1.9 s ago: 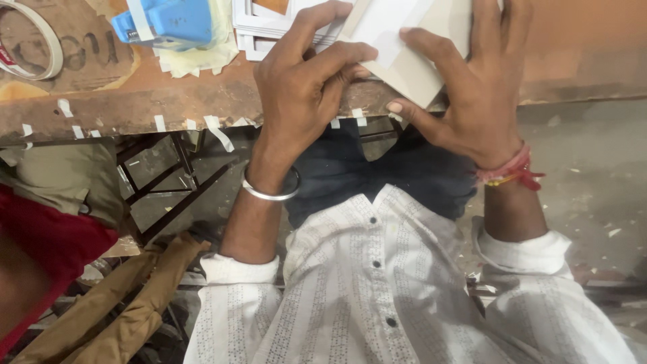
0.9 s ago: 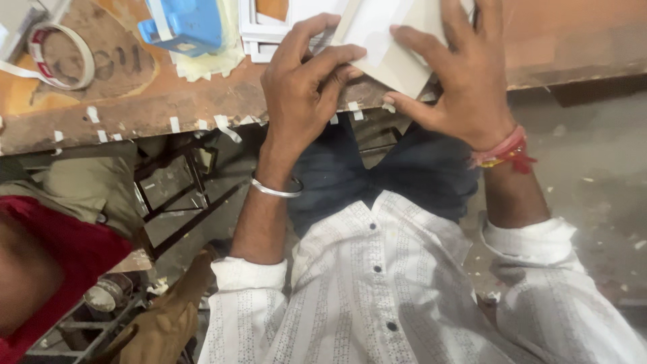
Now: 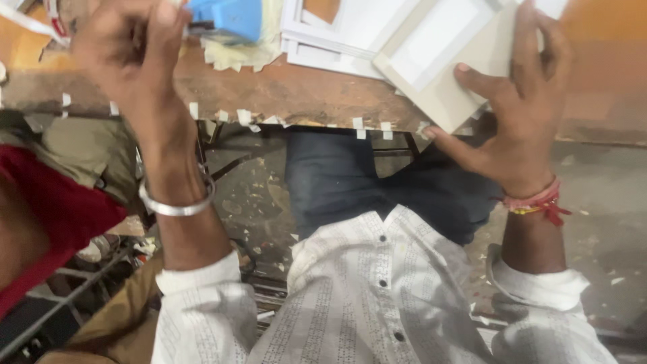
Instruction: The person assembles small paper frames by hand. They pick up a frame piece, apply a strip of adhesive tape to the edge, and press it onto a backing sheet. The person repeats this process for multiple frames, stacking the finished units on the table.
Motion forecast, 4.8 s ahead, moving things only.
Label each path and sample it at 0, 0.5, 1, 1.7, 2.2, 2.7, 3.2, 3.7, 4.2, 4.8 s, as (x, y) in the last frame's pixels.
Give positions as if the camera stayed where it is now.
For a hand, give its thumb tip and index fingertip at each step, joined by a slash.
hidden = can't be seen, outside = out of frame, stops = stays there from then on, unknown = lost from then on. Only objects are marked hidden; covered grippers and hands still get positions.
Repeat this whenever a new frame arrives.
grey cardboard frame box with window: (450, 53) (449, 56) (445, 68) (434, 85) (431, 94) (412, 140) (390, 129) (407, 96) (435, 96) (418, 93)
short piece of masking tape: hidden (201, 20) (271, 117) (411, 143) (412, 151) (425, 187) (404, 178) (475, 57) (415, 45) hidden
short piece of masking tape: hidden hidden (217, 122) (374, 128) (355, 127) (316, 163) (315, 128) (315, 92) (308, 19) (351, 132)
left hand: (177, 23)/(184, 42) (169, 37)/(144, 4) (273, 120)/(231, 117) (409, 145)/(379, 122) (407, 158)/(361, 126) (413, 192)/(314, 143) (411, 166)/(318, 120) (372, 148)/(317, 77) (380, 95)/(311, 37) (386, 144)/(353, 119)
right hand: (436, 125)/(464, 74) (440, 128)/(465, 76) (432, 140)/(459, 88) (428, 153)/(440, 103) (434, 170)/(451, 118) (446, 216)/(453, 176) (436, 190)/(451, 165) (449, 168)/(478, 159) (432, 149)/(441, 139) (408, 151)/(413, 101)

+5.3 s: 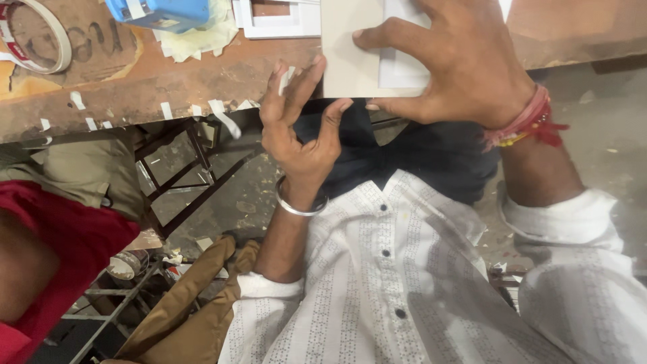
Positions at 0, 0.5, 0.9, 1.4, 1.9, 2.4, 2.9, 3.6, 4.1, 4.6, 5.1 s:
grey cardboard frame box with window: (376, 38) (376, 37) (371, 52) (373, 51) (385, 165) (397, 103) (388, 50) hidden hidden hidden hidden
short piece of masking tape: hidden hidden hidden (355, 2) (355, 109) (409, 41) (355, 4) hidden hidden hidden hidden
short piece of masking tape: (287, 79) (303, 110) (349, 119) (351, 104) (399, 208) hidden hidden hidden hidden hidden hidden
left hand: (349, 99)/(284, 69) (343, 111)/(307, 100) (349, 121)/(353, 131) (352, 109)/(352, 101) (404, 233)/(376, 165) (367, 151)/(356, 147) (372, 117)/(363, 97) (315, 27)/(295, 27) (310, 18)/(301, 28) (290, 20)/(282, 31) (288, 11)/(280, 25)
right hand: (376, 107)/(373, 45) (377, 101)/(372, 43) (379, 105)/(365, 64) (374, 115)/(368, 68) (417, 225)/(383, 158) (385, 172)/(400, 106) (404, 118)/(435, 90) outside unknown

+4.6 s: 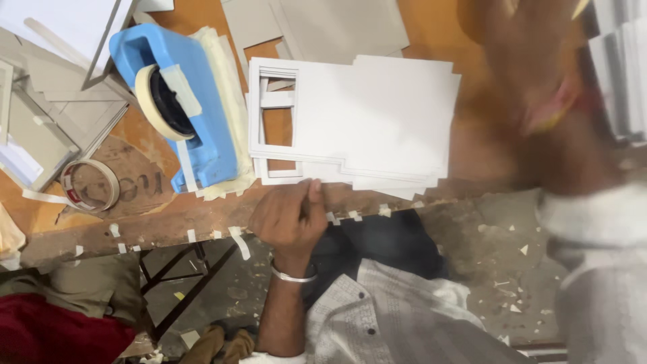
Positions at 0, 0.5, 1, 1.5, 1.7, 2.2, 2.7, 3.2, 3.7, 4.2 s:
white die-cut card sheet with flaps: (364, 113) (364, 113) (369, 111) (357, 108) (354, 108) (370, 119) (383, 133) (377, 133) (369, 136) (371, 125)
stack of white die-cut card sheets: (349, 129) (349, 129) (349, 129) (339, 120) (336, 118) (348, 120) (351, 122) (337, 113) (322, 109) (322, 109)
left hand: (317, 177)/(308, 180) (317, 175)/(309, 180) (347, 193)/(336, 198) (341, 190)/(331, 198) (339, 189)/(330, 196) (335, 190)/(329, 193) (337, 192)/(332, 195) (338, 188)/(335, 193) (337, 189)/(333, 193) (343, 191)/(333, 191)

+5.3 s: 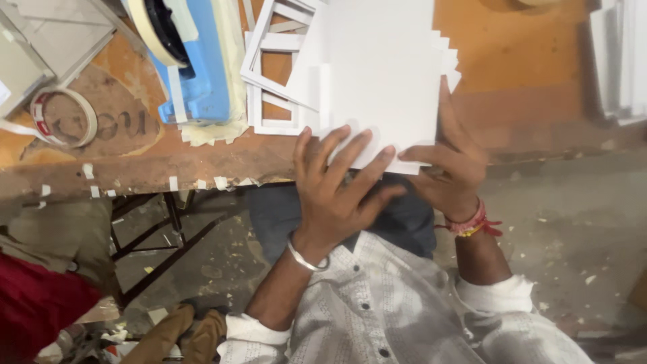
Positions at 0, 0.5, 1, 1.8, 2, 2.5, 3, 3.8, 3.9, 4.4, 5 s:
white die-cut card sheet with flaps: (379, 76) (395, 86) (396, 86) (393, 81) (401, 75) (404, 69) (403, 69) (404, 69) (407, 68) (403, 73) (394, 81)
short piece of masking tape: hidden hidden hidden hidden hidden hidden hidden (175, 113) (187, 126) (64, 107) (174, 182)
short piece of masking tape: hidden hidden hidden hidden hidden hidden hidden hidden hidden (165, 93) (225, 164)
left hand: (390, 182)/(382, 149) (366, 159)/(366, 162) (361, 165)/(367, 161) (371, 174)/(360, 167) (377, 166)/(368, 161) (378, 162)/(369, 155) (374, 163)/(367, 150) (184, 127)/(193, 133) (193, 135)/(199, 143) (163, 107)/(80, 98) (227, 160)/(182, 163)
right hand: (394, 157)/(404, 149) (372, 180)/(424, 133) (361, 176)/(379, 136) (358, 163)/(370, 127) (362, 152)/(373, 119) (365, 146)/(375, 115) (371, 146)/(378, 114) (366, 155)/(383, 111) (365, 153)/(384, 112) (370, 152)/(385, 110) (365, 155)/(376, 126)

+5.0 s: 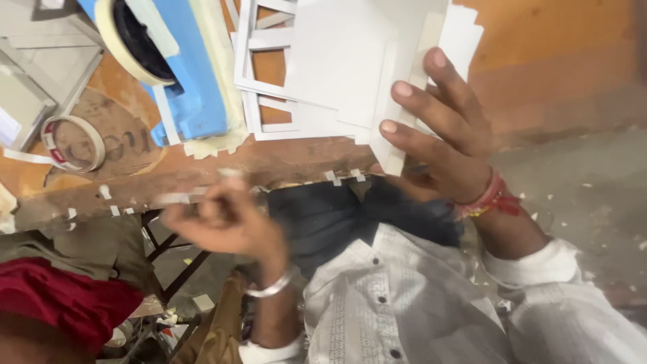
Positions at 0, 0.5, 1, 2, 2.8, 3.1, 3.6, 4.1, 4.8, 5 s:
white die-cut card sheet with flaps: (406, 71) (416, 60) (419, 59) (427, 67) (417, 68) (421, 67) (435, 67) (430, 76) (429, 88) (433, 87)
short piece of masking tape: (182, 197) (332, 165) (323, 160) (338, 147) (321, 147) (338, 121) (302, 135) (312, 138) (344, 160) (342, 159)
short piece of masking tape: (231, 173) (405, 163) (397, 162) (410, 157) (395, 164) hidden hidden hidden hidden hidden
left hand: (234, 168)/(188, 177) (399, 170)/(348, 150) (393, 170)/(338, 151) (404, 166)/(354, 139) (387, 160)/(336, 129) (390, 135)/(354, 115) (328, 142)/(312, 135) (385, 162)/(338, 130) (414, 177)/(363, 138) (414, 177)/(362, 137)
right hand: (379, 155)/(388, 124) (378, 165)/(387, 112) (380, 153)/(386, 115) (389, 151)/(396, 122) (381, 143)/(390, 112) (383, 135)/(396, 107) (423, 145)/(448, 129) (405, 156)/(404, 159) (399, 166)/(392, 163) (396, 164)/(401, 164)

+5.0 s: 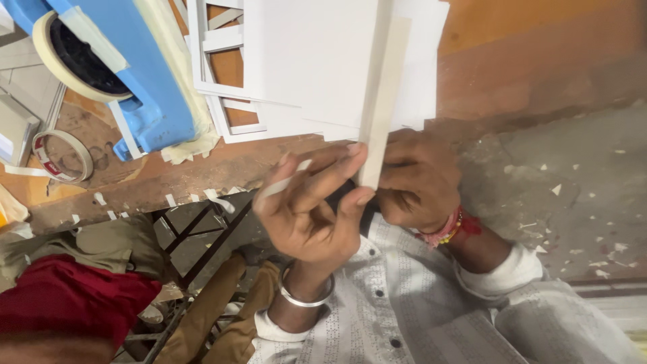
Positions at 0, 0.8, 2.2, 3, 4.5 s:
white die-cut card sheet with flaps: (382, 86) (374, 90) (367, 83) (371, 85) (357, 101)
short piece of masking tape: (281, 184) (374, 229) (350, 182) hidden hidden
left hand: (367, 190)/(296, 160) (385, 225)/(376, 215) (350, 190)/(359, 197) (360, 171)/(355, 171) (305, 195)/(309, 177)
right hand: (363, 167)/(363, 170) (353, 191)/(362, 175) (351, 172)/(358, 174) (368, 204)/(364, 187) (436, 143)/(468, 108)

